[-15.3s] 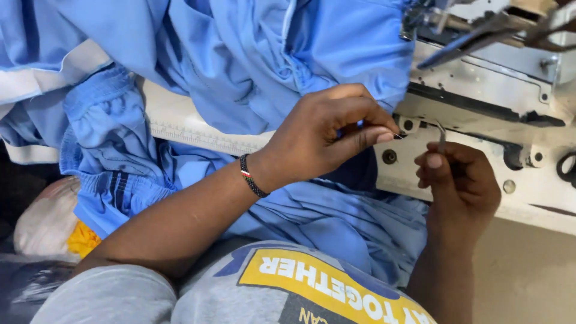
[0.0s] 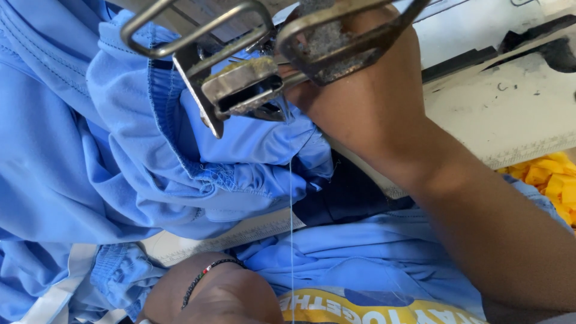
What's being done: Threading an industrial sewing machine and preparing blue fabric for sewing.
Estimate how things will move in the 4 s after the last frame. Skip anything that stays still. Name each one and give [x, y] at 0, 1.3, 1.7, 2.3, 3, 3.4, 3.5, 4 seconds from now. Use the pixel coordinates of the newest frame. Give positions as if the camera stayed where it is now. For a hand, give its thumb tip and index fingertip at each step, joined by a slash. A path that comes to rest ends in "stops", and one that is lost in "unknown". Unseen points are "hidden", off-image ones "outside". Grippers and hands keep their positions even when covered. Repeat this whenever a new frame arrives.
curved metal tweezers: hidden [497, 112] [418, 123] [383, 125] [390, 82] hidden hidden hidden
light blue sewing thread: hidden [380, 173] [349, 133] [337, 131] [345, 108] hidden hidden hidden
right hand: [294, 68]/[291, 55] [468, 116]/[442, 76] [421, 146]/[395, 108] [401, 138]/[381, 113] [399, 78]/[388, 68] [348, 67]/[330, 42] [343, 67]/[333, 43] [313, 62]/[336, 60]

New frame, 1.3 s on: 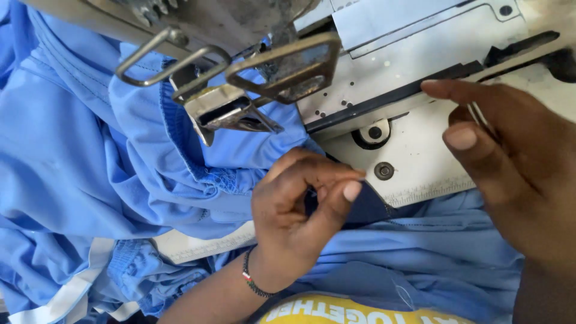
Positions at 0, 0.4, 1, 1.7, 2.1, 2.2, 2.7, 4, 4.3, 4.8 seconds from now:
curved metal tweezers: [481, 120] [407, 130] [372, 131] [377, 91] hidden hidden hidden hidden hidden hidden
light blue sewing thread: [367, 176] [340, 138] [329, 136] [335, 114] hidden hidden hidden hidden hidden hidden
left hand: [347, 176]/[351, 167] [325, 146]/[333, 131] [313, 142]/[327, 129] [311, 150]/[323, 138] [314, 152]/[326, 141] [315, 152]/[327, 142] [316, 153]/[329, 141] [316, 159]/[328, 151] [314, 162]/[326, 156] [311, 163]/[326, 156]
right hand: [449, 122]/[432, 85] [408, 151]/[386, 115] [388, 144]/[371, 119] [384, 87]/[376, 78] [342, 77]/[325, 54] [338, 76]/[329, 55] [310, 72]/[332, 70] [329, 72]/[337, 67] [326, 80]/[341, 61] [329, 91]/[344, 67]

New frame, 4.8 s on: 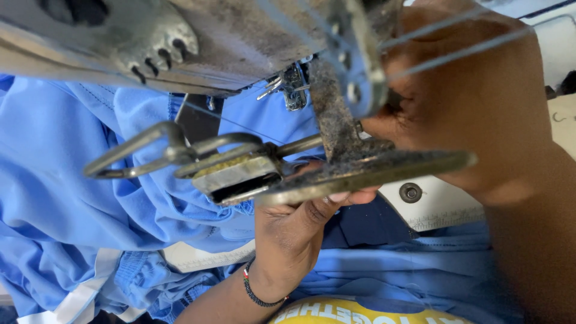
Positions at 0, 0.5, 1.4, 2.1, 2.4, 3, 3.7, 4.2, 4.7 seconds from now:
right hand: [358, 108]/[377, 82] [352, 108]/[401, 105] [345, 91]/[382, 98] [372, 95]/[403, 104] [370, 97]/[406, 104] [355, 113]/[407, 105] [359, 110]/[398, 100] [357, 116]/[389, 98] [351, 91]/[390, 91]

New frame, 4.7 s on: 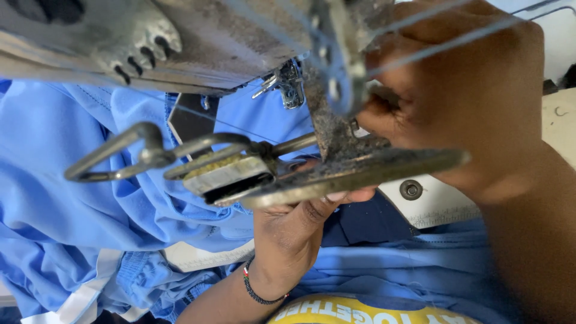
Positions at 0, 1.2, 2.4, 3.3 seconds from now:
curved metal tweezers: hidden [405, 173] [378, 83] [385, 84]
light blue sewing thread: hidden [348, 162] [310, 99] [313, 106]
left hand: [334, 197]/[352, 186] [344, 183]/[354, 169] [278, 184]/[272, 164] [282, 180]/[276, 169]
right hand: [347, 87]/[386, 86] [390, 171]/[392, 159] [375, 89]/[372, 86] [377, 101]/[396, 96]

